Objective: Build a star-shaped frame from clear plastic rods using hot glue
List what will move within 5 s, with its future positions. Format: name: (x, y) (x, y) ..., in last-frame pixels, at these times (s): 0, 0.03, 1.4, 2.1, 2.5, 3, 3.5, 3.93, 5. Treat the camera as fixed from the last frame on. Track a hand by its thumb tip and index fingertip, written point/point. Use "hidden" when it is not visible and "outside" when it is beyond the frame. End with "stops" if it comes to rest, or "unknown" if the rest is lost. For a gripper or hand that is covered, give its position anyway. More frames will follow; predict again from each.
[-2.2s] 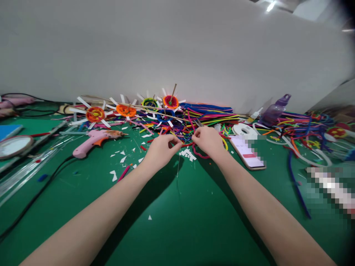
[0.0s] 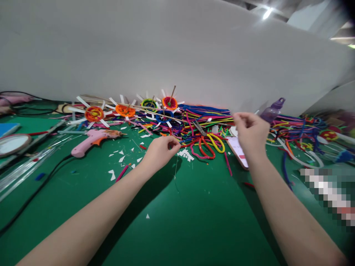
left hand: (179, 146)/(179, 149) (179, 146)/(179, 149) (179, 138)/(178, 131) (175, 137)/(173, 137) (175, 138)/(174, 140) (175, 140)/(174, 143) (178, 142)/(179, 144) (166, 132)/(165, 132) (184, 136)/(183, 142)
right hand: (237, 115)/(234, 116) (232, 118)/(229, 118) (203, 131)/(200, 130) (200, 131)/(197, 131) (201, 130)/(199, 131) (192, 132)/(193, 124) (214, 121)/(203, 126) (219, 118)/(212, 122) (196, 145)/(192, 144)

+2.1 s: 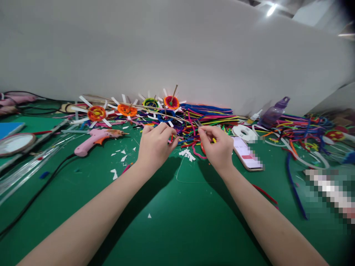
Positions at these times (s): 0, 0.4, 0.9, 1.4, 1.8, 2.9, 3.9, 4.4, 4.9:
left hand: (177, 137)/(175, 136) (176, 138)/(175, 139) (177, 140)/(175, 142) (180, 142)/(180, 144) (168, 132)/(167, 131) (186, 136)/(184, 142) (205, 182)/(204, 187) (205, 183)/(204, 182) (182, 180)/(184, 182)
right hand: (202, 131)/(199, 131) (203, 129)/(201, 131) (194, 132)/(195, 124) (216, 121)/(205, 126) (222, 118)/(214, 122) (197, 145)/(194, 144) (213, 137)/(210, 136) (218, 134)/(214, 134) (209, 140)/(206, 138)

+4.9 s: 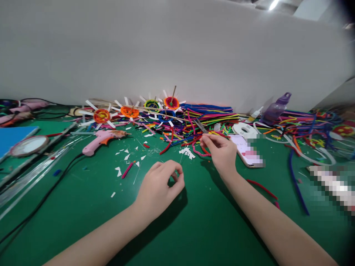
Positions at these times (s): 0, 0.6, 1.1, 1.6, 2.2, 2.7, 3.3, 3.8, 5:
thin clear plastic rod: (181, 161) (179, 171) (178, 164) (179, 159) (179, 160) (180, 161) (178, 161) (178, 159) (177, 158)
left hand: (179, 175)/(181, 176) (173, 182)/(175, 184) (173, 180)/(175, 182) (173, 179)/(175, 179) (173, 178)/(175, 179) (171, 177)/(173, 178) (172, 178)/(174, 177) (172, 178)/(175, 176) (173, 165)/(173, 162)
right hand: (205, 137)/(202, 136) (184, 163)/(182, 162) (182, 166)/(180, 165) (182, 168)/(179, 167) (183, 167)/(182, 169) (184, 167)/(181, 168) (181, 168)/(178, 168) stops

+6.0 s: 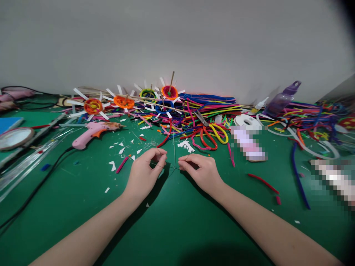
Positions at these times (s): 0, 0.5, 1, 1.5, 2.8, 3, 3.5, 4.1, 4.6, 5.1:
left hand: (166, 157)/(166, 156) (169, 159)/(169, 156) (172, 161)/(171, 161) (173, 162)/(170, 161) (174, 163)/(171, 155) (173, 163)/(171, 156) (172, 161)/(170, 153) (173, 160)/(170, 153) (171, 158)/(168, 159) (170, 156)/(167, 158)
right hand: (181, 163)/(178, 164) (181, 164)/(177, 164) (181, 165)/(177, 164) (180, 165)/(176, 163) (174, 169)/(176, 161) (176, 166)/(175, 163) (176, 166)/(174, 163) (175, 167)/(173, 164) (175, 167)/(173, 165) (170, 176)/(171, 171)

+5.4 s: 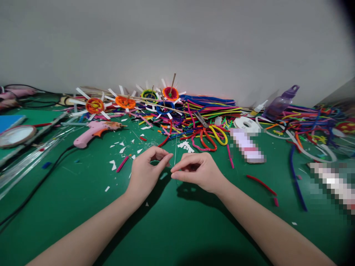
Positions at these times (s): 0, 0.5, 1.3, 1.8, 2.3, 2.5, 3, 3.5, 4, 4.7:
left hand: (171, 156)/(168, 158) (171, 157)/(168, 156) (169, 154)/(166, 157) (169, 154)/(165, 156) (168, 155)/(165, 157) (168, 157)/(166, 156) (172, 164)/(171, 158) (171, 180)/(167, 158) (173, 178)/(172, 163) (169, 175)/(170, 164)
right hand: (171, 177)/(171, 174) (171, 177)/(170, 173) (172, 188)/(169, 180) (174, 190)/(171, 183) (176, 188)/(174, 180) (176, 188)/(173, 180) (176, 187)/(174, 179) (176, 185)/(174, 178) (175, 188)/(171, 179) (179, 172)/(175, 167)

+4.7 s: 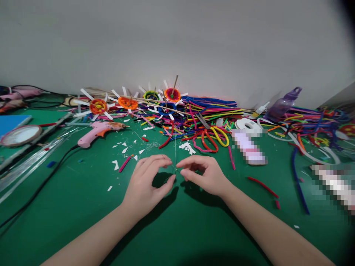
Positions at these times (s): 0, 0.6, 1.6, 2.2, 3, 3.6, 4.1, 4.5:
thin clear plastic rod: (176, 155) (175, 155) (172, 151) (176, 160) (177, 163) (177, 164) (177, 166) (177, 168)
right hand: (181, 173)/(177, 168) (183, 176)/(183, 170) (181, 166)/(174, 157) (181, 165)/(174, 156) (182, 167)/(176, 147) (185, 169)/(186, 162) (185, 171)/(188, 168) (186, 171)/(189, 167)

